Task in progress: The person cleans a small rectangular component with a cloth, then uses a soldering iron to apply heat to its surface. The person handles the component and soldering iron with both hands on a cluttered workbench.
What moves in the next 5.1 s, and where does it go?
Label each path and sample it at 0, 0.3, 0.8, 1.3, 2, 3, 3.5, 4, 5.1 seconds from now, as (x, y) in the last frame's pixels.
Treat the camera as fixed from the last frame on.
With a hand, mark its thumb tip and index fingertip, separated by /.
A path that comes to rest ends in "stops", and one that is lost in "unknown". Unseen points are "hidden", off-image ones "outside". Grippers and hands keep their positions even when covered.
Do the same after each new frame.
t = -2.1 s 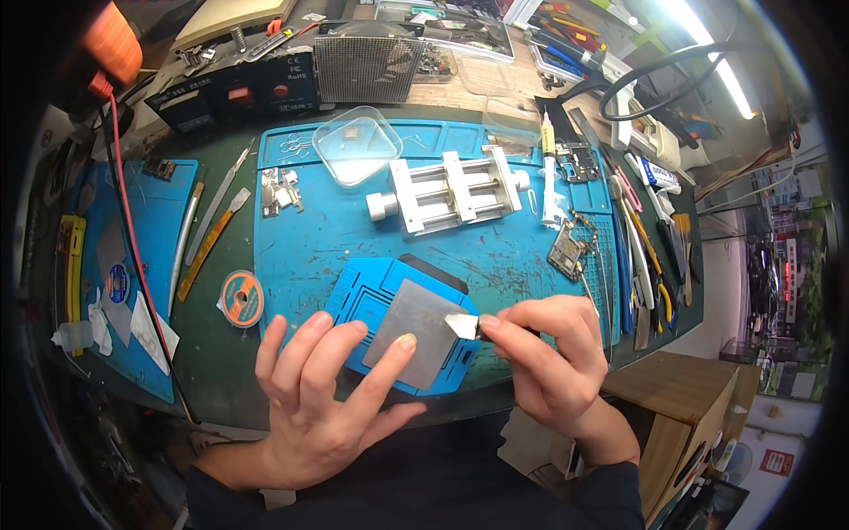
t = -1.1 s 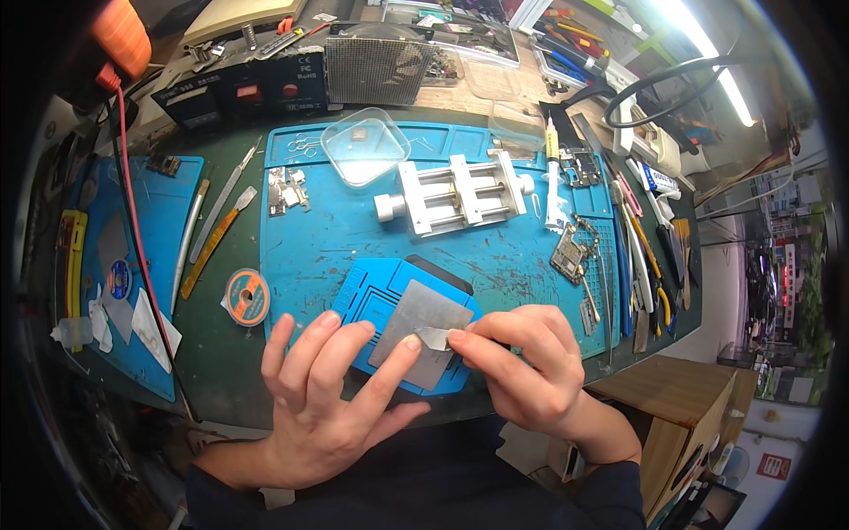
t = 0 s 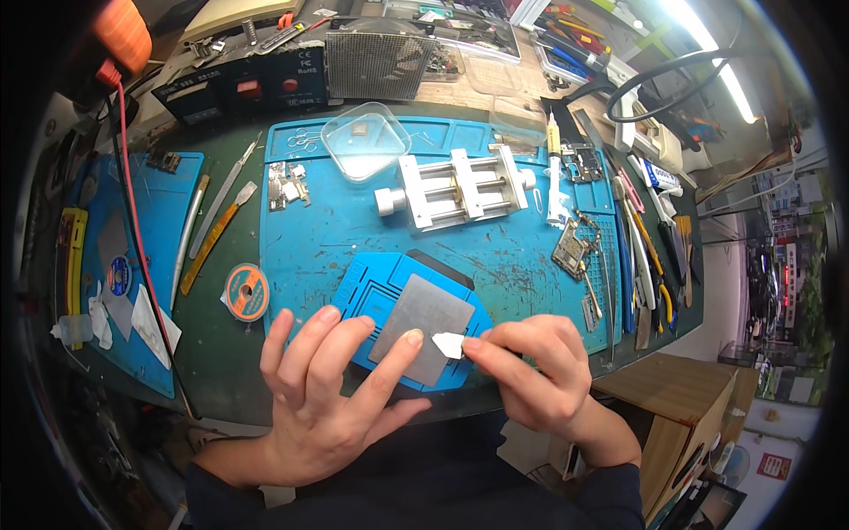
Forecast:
metal spatula with black handle: (454, 346) (453, 350) (444, 379) (445, 368) (446, 364) (457, 347) (460, 344) (456, 345) (545, 337)
right hand: (493, 363)/(475, 337) (493, 371)/(477, 346) (480, 391)/(463, 371) (480, 384)/(464, 365) (482, 385)/(468, 363) (488, 375)/(470, 351) (494, 374)/(480, 346) (487, 377)/(473, 346) (547, 340)/(553, 321)

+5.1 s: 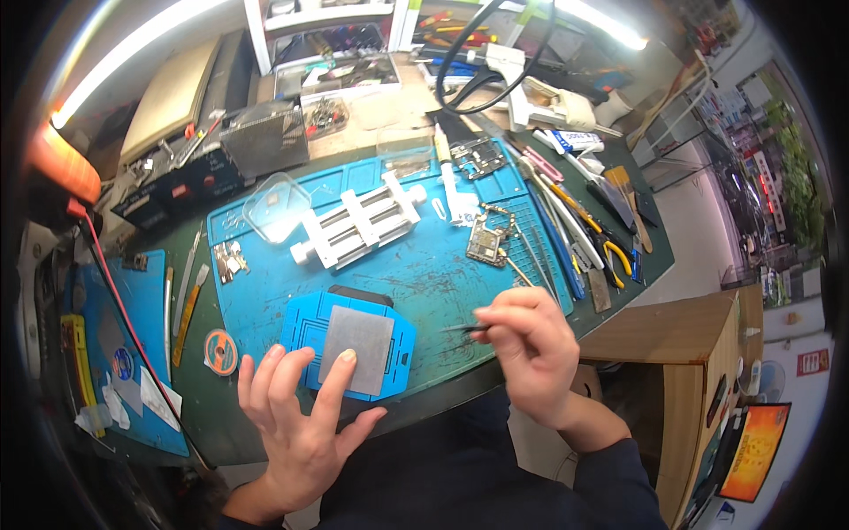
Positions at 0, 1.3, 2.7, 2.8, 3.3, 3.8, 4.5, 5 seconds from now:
metal spatula with black handle: (464, 329) (381, 191) (360, 202) stops
small crumpled white cloth: (115, 407) (115, 407) (122, 392) (116, 403) (213, 458) (245, 475) (254, 498) (325, 482)
left hand: (371, 412)/(347, 366) (320, 455)/(306, 441) (129, 404)/(120, 403) (116, 413)/(111, 411) (214, 470)/(184, 441) (219, 471)/(175, 429) (207, 467)/(194, 428) (391, 484)/(391, 479)
right hand: (483, 331)/(478, 312) (405, 194)/(398, 182) (452, 236)/(437, 232) (445, 250)/(431, 245) (255, 483)/(238, 434) (303, 466)/(258, 420) (285, 486)/(280, 487) (373, 516)/(359, 514)

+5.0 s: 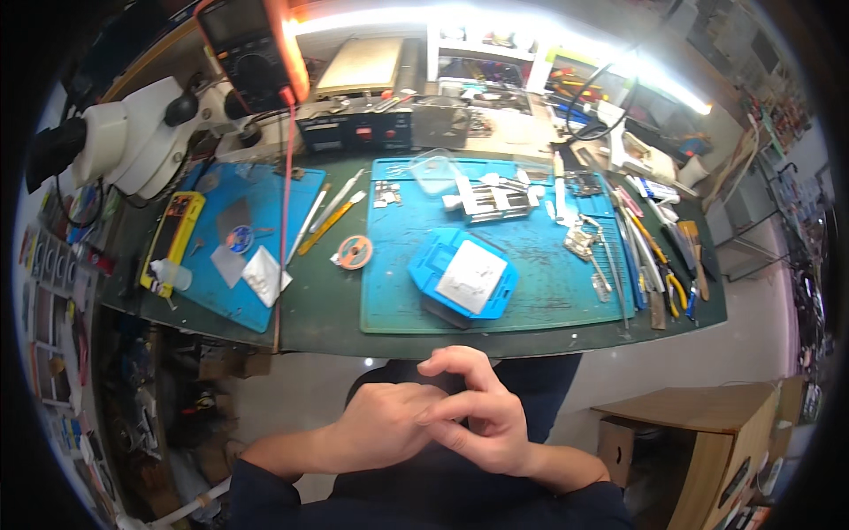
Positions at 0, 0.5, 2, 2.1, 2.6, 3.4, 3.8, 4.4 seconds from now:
small crumpled white cloth: (392, 376) (492, 367) (508, 252) (498, 247) (481, 238) (479, 234) (480, 242) (480, 242)
left hand: (441, 422)/(445, 413) (457, 376)/(473, 355) (466, 351)/(464, 291) (464, 353)/(464, 293) stops
right hand: (424, 428)/(417, 414) (506, 379)/(489, 368) (526, 321)/(508, 289) (520, 323)/(501, 291) (508, 315)/(491, 289) (512, 308)/(495, 284) (510, 318)/(491, 294) (509, 319)/(490, 296)

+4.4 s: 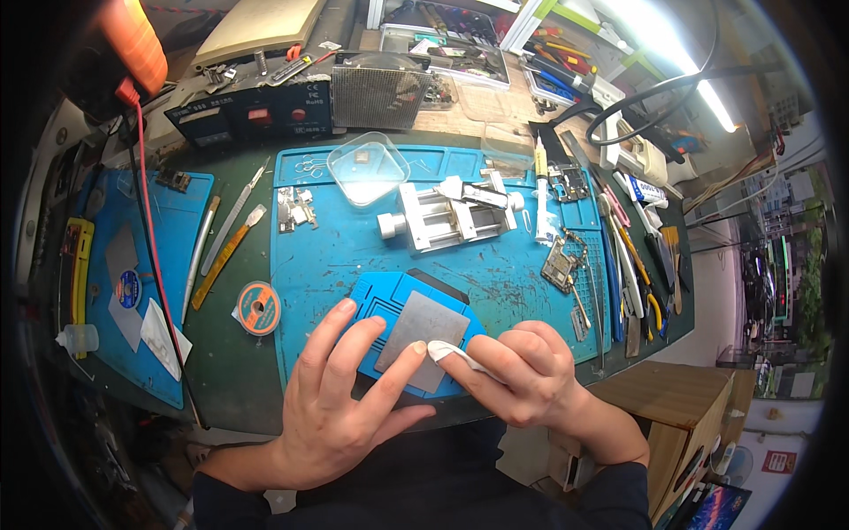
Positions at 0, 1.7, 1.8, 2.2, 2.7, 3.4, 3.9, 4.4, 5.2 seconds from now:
small crumpled white cloth: (447, 351) (451, 337) (455, 338) (459, 341) (460, 340) (452, 333) (447, 326) (458, 326) (460, 326)
right hand: (471, 369)/(448, 349) (474, 353)/(443, 336) (479, 354)/(448, 337) (485, 357)/(450, 341) (484, 358)/(453, 339) (481, 350)/(448, 337) (474, 346)/(445, 329) (480, 345)/(451, 327) (484, 349)/(450, 332)

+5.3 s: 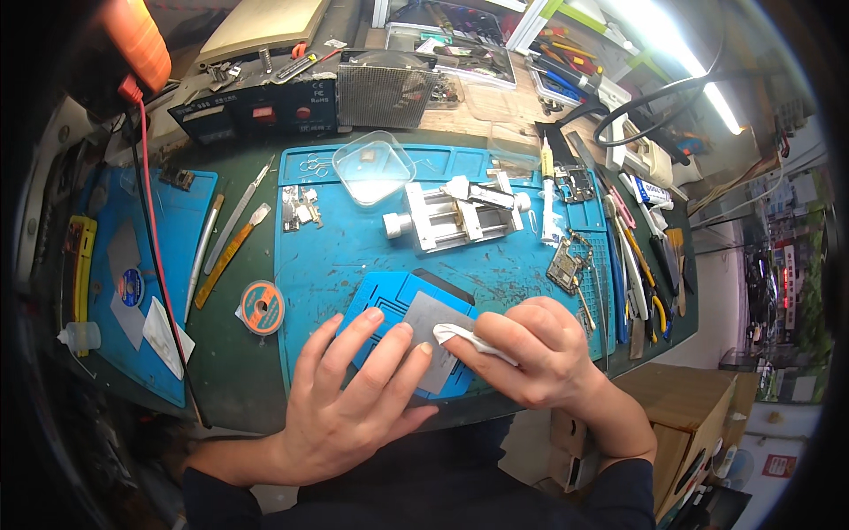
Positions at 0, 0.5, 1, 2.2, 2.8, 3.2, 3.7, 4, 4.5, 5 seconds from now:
small crumpled white cloth: (459, 333) (455, 331) (449, 323) (462, 326) (472, 331) (476, 335) (479, 336) (482, 337) (478, 331) (477, 331)
right hand: (482, 353)/(451, 336) (477, 354)/(451, 332) (470, 345)/(450, 322) (482, 347)/(458, 328) (491, 349)/(466, 332) (495, 351)/(468, 335) stops

